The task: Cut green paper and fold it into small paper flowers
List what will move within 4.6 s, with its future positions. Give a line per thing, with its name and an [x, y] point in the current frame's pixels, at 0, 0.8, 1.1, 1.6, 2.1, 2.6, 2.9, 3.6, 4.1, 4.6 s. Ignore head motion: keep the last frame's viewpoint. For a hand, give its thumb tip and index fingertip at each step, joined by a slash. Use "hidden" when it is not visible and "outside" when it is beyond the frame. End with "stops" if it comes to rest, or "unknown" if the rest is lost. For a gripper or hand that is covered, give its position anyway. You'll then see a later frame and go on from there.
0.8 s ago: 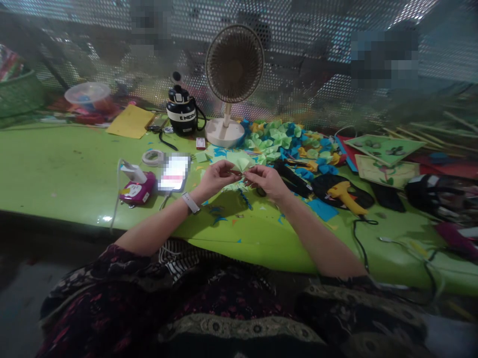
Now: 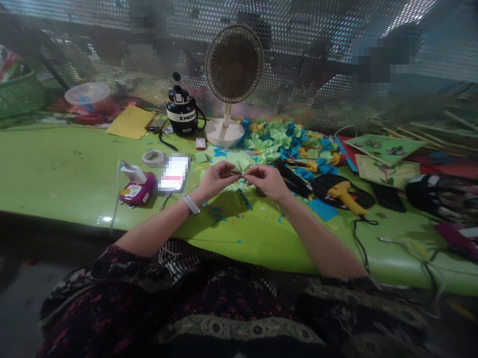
left hand: [242, 178]/[234, 171] [245, 181]/[244, 177] [244, 182]/[246, 178] [245, 182]/[247, 178] [244, 181]/[247, 176] [241, 179]/[243, 177] [241, 180]/[243, 179] [241, 176]/[239, 176] stops
right hand: [241, 178]/[246, 177] [250, 167]/[252, 169] [250, 167]/[252, 170] [250, 168]/[252, 170] [248, 169]/[251, 172] [251, 171]/[254, 165] [251, 172]/[253, 165] [247, 175]/[248, 166] [245, 174]/[246, 168] [246, 173]/[245, 170]

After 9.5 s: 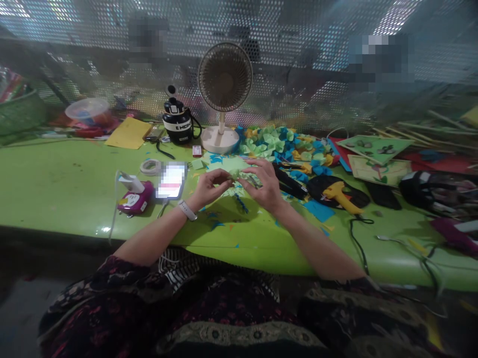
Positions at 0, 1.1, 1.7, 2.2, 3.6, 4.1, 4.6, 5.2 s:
light green paper flower: [235, 176] [237, 178] [238, 172] [238, 173] [248, 166] [310, 105] hidden hidden
left hand: [234, 182]/[230, 181] [234, 183]/[231, 181] [234, 180]/[230, 178] [235, 178]/[231, 180] [226, 169]/[220, 166] [229, 176]/[229, 175] [236, 188]/[239, 186] [244, 204]/[248, 203]
right hand: [240, 179]/[242, 174] [243, 183]/[240, 173] [243, 178]/[242, 177] [242, 177]/[241, 177] [252, 167]/[248, 167] [307, 115]/[308, 121] [242, 171]/[239, 165] [242, 173]/[237, 168]

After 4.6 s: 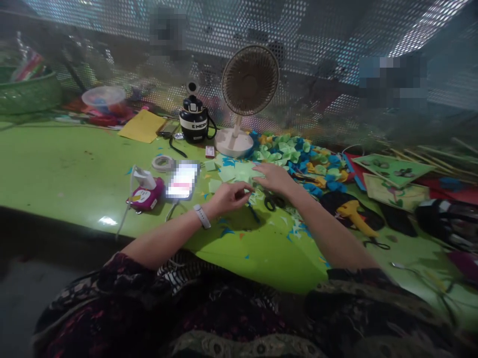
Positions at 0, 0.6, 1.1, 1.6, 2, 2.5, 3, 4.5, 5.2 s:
left hand: [250, 196]/[253, 194] [256, 213]/[260, 212] [253, 209]/[258, 209] [252, 209]/[257, 208] [253, 209]/[258, 209] [251, 209]/[257, 208] [253, 209]/[257, 208] [246, 175]/[245, 180] [255, 191]/[255, 188]
right hand: [254, 177]/[252, 171] [254, 180]/[248, 173] [246, 183]/[243, 184] [241, 190]/[240, 184] [252, 179]/[251, 173] [334, 152]/[329, 151] [339, 143]/[329, 147] [252, 194]/[247, 193] [260, 186]/[258, 187]

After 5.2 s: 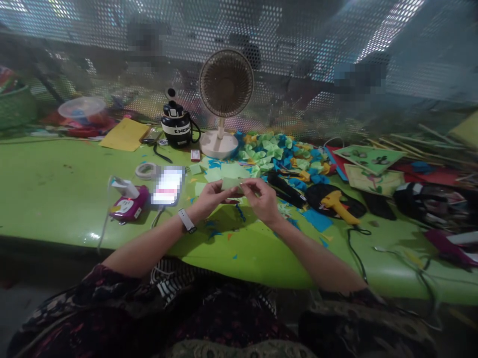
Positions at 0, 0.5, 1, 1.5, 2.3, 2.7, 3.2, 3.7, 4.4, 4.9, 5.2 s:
left hand: [238, 191]/[239, 187] [239, 190]/[240, 189] [239, 190]/[239, 190] [238, 188]/[238, 189] [237, 187]/[238, 188] [239, 191]/[238, 192] [239, 190]/[236, 194] [238, 191]/[235, 195] [231, 182]/[224, 185] stops
right hand: [242, 185]/[241, 187] [242, 186]/[242, 186] [242, 185]/[242, 186] [239, 188]/[244, 179] [242, 186]/[245, 175] [242, 184]/[245, 173] [235, 191]/[238, 175] [236, 190]/[236, 173] [242, 185]/[242, 170] [234, 192]/[233, 179] [241, 203]/[231, 187]

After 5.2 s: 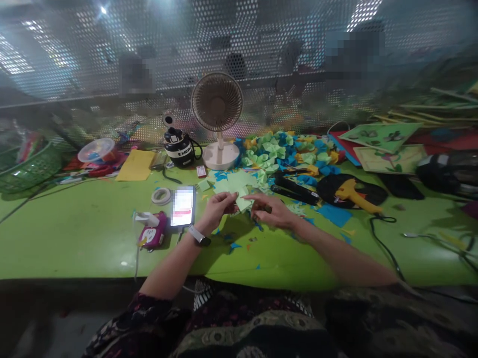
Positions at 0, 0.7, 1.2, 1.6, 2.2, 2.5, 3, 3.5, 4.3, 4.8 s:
light green paper square: [243, 202] [245, 205] [243, 205] [241, 206] [243, 206] [243, 208] [242, 208] [243, 210] [241, 211] [233, 211]
left hand: [240, 194]/[234, 202] [245, 203]/[241, 207] [246, 211]/[243, 212] [243, 212]/[241, 212] [244, 211]/[241, 213] [244, 213]/[241, 216] [243, 212]/[239, 214] [245, 213]/[240, 217] [241, 205]/[238, 211] [236, 198]/[230, 201]
right hand: [254, 215]/[240, 200] [248, 207]/[244, 208] [246, 203]/[250, 204] [242, 204]/[250, 208] [242, 207]/[249, 211] [243, 208]/[249, 211] [241, 207]/[248, 205] [241, 209]/[254, 215] [241, 211]/[250, 216] [269, 206]/[275, 202]

